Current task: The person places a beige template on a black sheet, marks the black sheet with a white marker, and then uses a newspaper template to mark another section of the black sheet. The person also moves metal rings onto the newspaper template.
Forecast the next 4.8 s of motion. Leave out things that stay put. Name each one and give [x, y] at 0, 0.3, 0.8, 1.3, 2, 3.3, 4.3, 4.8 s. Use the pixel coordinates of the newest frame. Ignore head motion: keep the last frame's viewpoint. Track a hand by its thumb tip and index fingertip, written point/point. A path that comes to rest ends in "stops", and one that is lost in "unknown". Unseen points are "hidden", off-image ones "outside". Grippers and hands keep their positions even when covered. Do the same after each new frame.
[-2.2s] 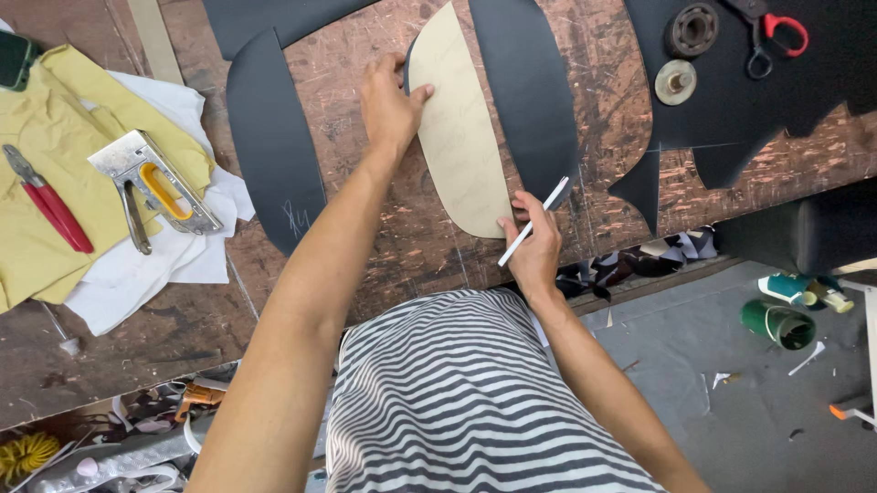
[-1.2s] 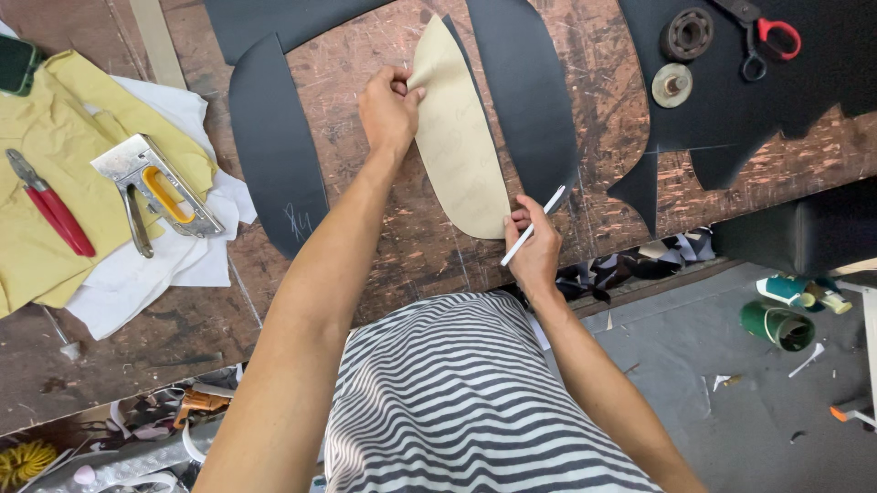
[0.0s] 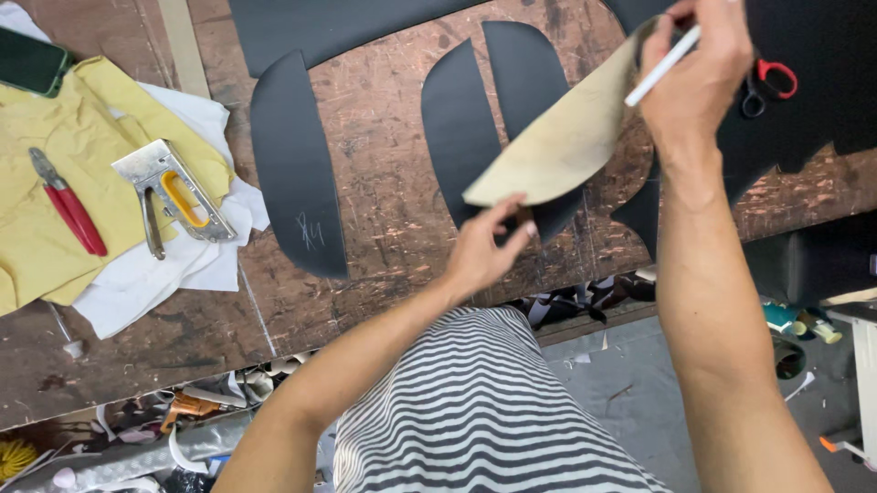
white marker: [663, 66] [774, 67] [585, 59] [557, 189] [561, 186] [446, 215] [520, 212] [538, 233]
curved black leather piece with beige back: [565, 137] [575, 102] [544, 147] [527, 117] [524, 124] [497, 99] stops
curved black leather piece with beige back: [462, 130] [462, 130] [462, 130] [462, 130] [462, 130] [289, 214] [454, 133] [452, 136]
left hand: [527, 235]/[522, 196] [493, 166]/[484, 132] [576, 286]/[584, 214] [499, 189]/[507, 149] [494, 181]/[500, 145] [376, 230]/[373, 209] [443, 136]/[418, 75] [441, 128]/[417, 68]
right hand: [670, 34]/[673, 16] [728, 72]/[739, 35] [569, 43]/[563, 20] [531, 189]/[543, 155] [531, 190]/[544, 152] [411, 228]/[415, 181] [494, 211]/[506, 182] [518, 224]/[519, 205]

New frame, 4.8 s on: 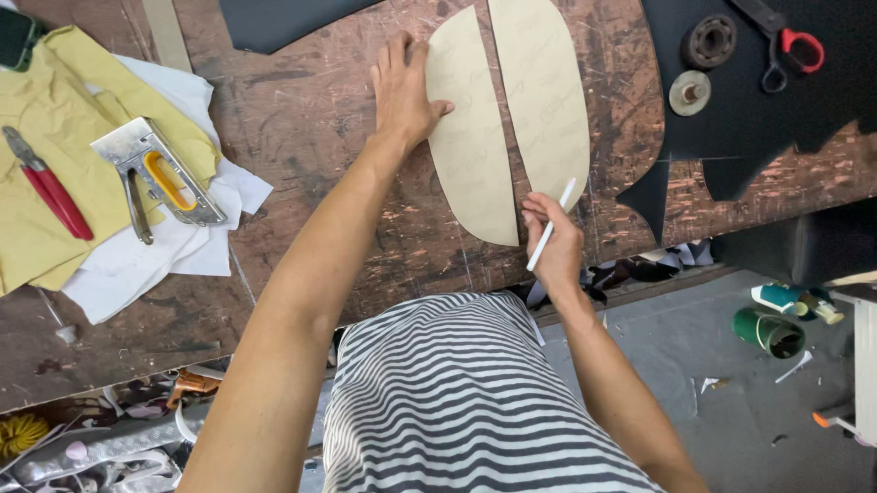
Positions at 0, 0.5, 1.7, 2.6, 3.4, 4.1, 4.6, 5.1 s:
white marker: [551, 225] [542, 160] [496, 217] [481, 210] [481, 209] [481, 210] [511, 201] [525, 212]
curved black leather piece with beige back: [471, 130] [482, 197] [385, 46] hidden hidden hidden hidden [391, 171]
curved black leather piece with beige back: hidden [499, 199] [431, 137] [425, 135] [424, 135] [422, 135] [417, 126] [404, 112]
left hand: [449, 109]/[425, 42] [500, 155]/[509, 117] [412, 153]/[387, 97] [423, 168]/[401, 113] [425, 166]/[401, 110] [426, 164]/[401, 109] [466, 215]/[443, 190] [391, 184]/[388, 181]
right hand: [530, 215]/[532, 194] [519, 175]/[521, 125] [466, 230]/[482, 187] [453, 224]/[465, 175] [455, 222]/[465, 175] [454, 223]/[464, 176] [482, 204]/[500, 163] [508, 195]/[504, 165]

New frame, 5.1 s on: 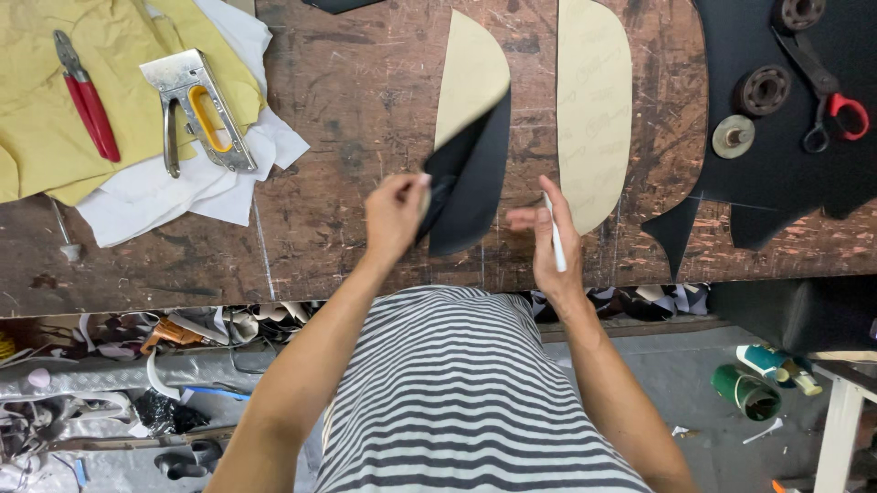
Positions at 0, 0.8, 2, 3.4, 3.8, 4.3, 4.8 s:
white marker: [554, 231] [485, 233] [510, 217] [670, 194] [643, 69] [540, 211] [556, 205]
curved black leather piece with beige back: [595, 110] [595, 110] [595, 110] [600, 174] [535, 157] [534, 113] [531, 111]
curved black leather piece with beige back: hidden hidden hidden [690, 225] [543, 181] [499, 122] [493, 152]
curved black leather piece with beige back: [463, 110] [368, 131] stops
left hand: [424, 181]/[421, 177] [448, 248]/[452, 183] [452, 243]/[454, 168] [521, 204]/[509, 103] [512, 190]/[508, 187] [509, 199]/[504, 187] [517, 193]/[508, 171]
right hand: [540, 211]/[539, 181] [461, 222]/[456, 210] [483, 207]/[480, 201] [646, 200]/[645, 174] [615, 87]/[614, 52] [513, 203]/[528, 187] [524, 204]/[546, 173]

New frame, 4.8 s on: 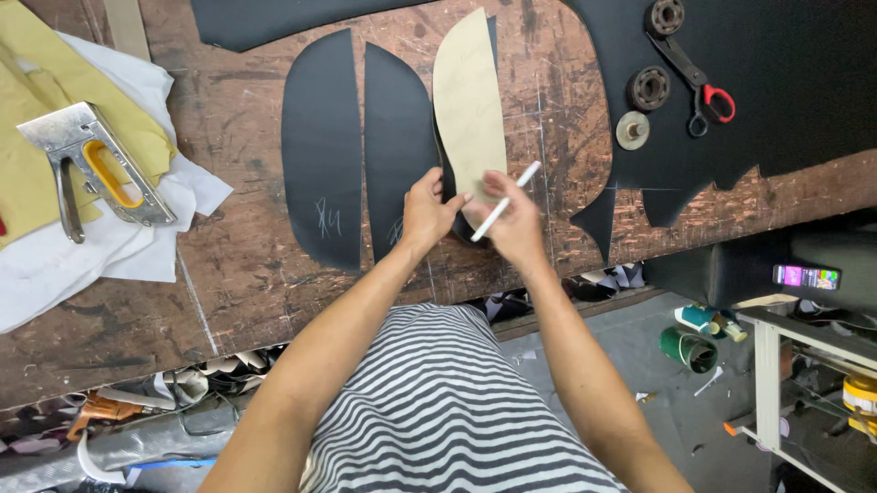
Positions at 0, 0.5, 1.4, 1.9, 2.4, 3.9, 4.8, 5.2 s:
white marker: [506, 201] [558, 200] [516, 221] [486, 223] [488, 216] [480, 200] [509, 188] [499, 191]
curved black leather piece with beige back: [470, 116] [512, 129] [538, 109] [538, 109] [538, 109] [484, 107] [456, 140] [461, 150]
curved black leather piece with beige back: [445, 157] [462, 137] [451, 118] [451, 118] [451, 118] [451, 118] [444, 58] [446, 61]
curved black leather piece with beige back: [321, 148] [321, 148] [321, 148] [321, 148] [321, 148] [321, 148] [254, 159] [249, 147]
left hand: [467, 195]/[455, 176] [446, 182]/[442, 163] [456, 213]/[453, 154] [452, 229]/[452, 156] [451, 230]/[449, 154] [421, 151]/[412, 128] [299, 180]/[238, 154] [310, 186]/[283, 152]
right hand: [476, 204]/[492, 173] [541, 182]/[544, 177] [498, 206]/[480, 214] [465, 215]/[462, 205] [470, 208]/[464, 196] [462, 199]/[463, 182] [469, 194]/[499, 165] [469, 195]/[488, 171]

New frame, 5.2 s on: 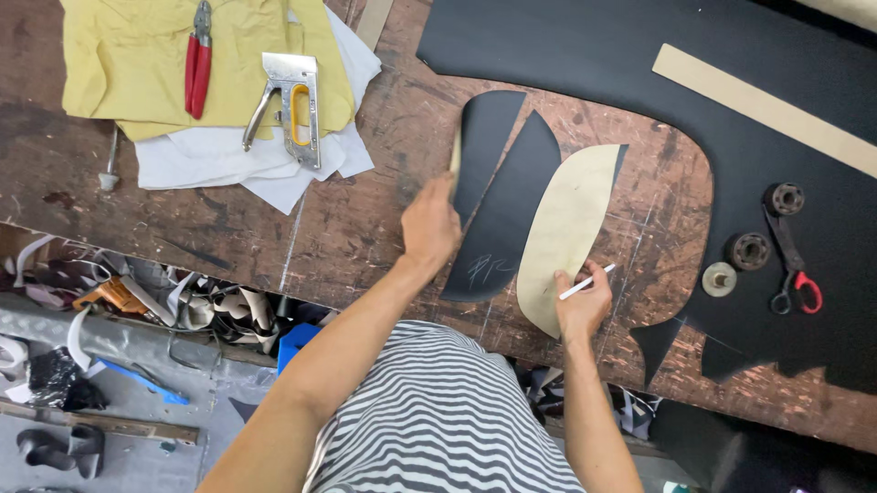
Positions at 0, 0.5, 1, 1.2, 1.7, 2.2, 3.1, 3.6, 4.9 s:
white marker: [586, 282] [598, 286] [633, 289] [602, 279] [540, 307] [613, 314] [546, 298] [541, 336] [811, 428]
curved black leather piece with beige back: [566, 236] [574, 229] [592, 234] [579, 212] [528, 225] outside hidden hidden hidden
curved black leather piece with beige back: [503, 208] [517, 144] [517, 154] [505, 162] [519, 218] [496, 0] hidden hidden hidden
curved black leather piece with beige back: [619, 164] [617, 158] [608, 164] [580, 142] [514, 233] outside hidden hidden hidden
curved black leather piece with beige back: [478, 157] [520, 205] [520, 211] [523, 213] [521, 227] outside hidden hidden hidden
left hand: [448, 206]/[446, 172] [497, 221]/[470, 182] [494, 240]/[485, 192] [507, 255]/[491, 203] [507, 254]/[511, 246] outside [464, 222]/[464, 182] [466, 224]/[468, 186] [708, 366]/[725, 323]
right hand: [559, 274]/[583, 262] [573, 275]/[596, 262] [615, 281]/[636, 255] [585, 273]/[596, 240] [513, 294]/[520, 268] [588, 291]/[599, 270] [526, 285]/[535, 264] [524, 322]/[531, 303] [796, 416]/[796, 409]

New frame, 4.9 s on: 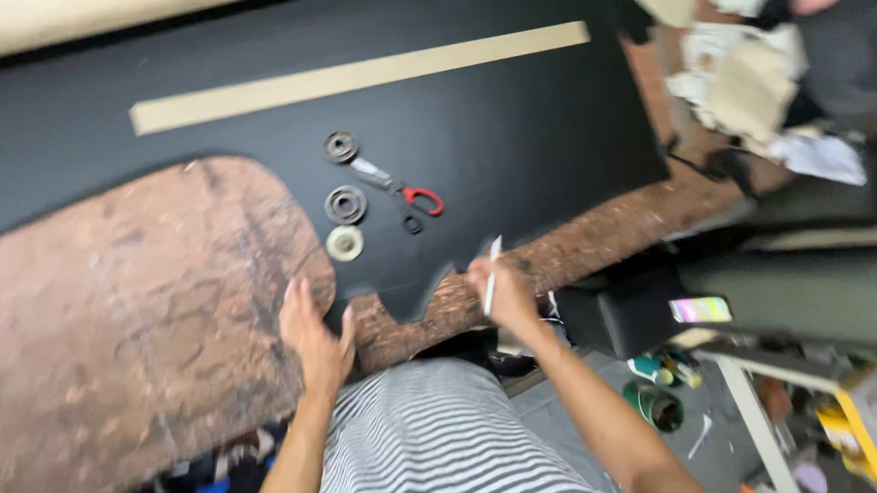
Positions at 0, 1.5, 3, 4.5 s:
white marker: [492, 275] [696, 133] [714, 130] [597, 129]
scissors with red and black handles: [399, 190] [670, 130] [697, 119] [704, 122]
dark metal bearing ring: [345, 205] [418, 177] [652, 52] [652, 52]
pale metal disc: [344, 244] [411, 180] [647, 86] [647, 86]
left hand: [348, 311]/[300, 280] [430, 172]/[399, 172] [470, 220]/[451, 204] [418, 209]/[402, 196]
right hand: [472, 276]/[473, 269] [673, 139]/[687, 113] [688, 133]/[702, 109] [580, 129]/[585, 113]

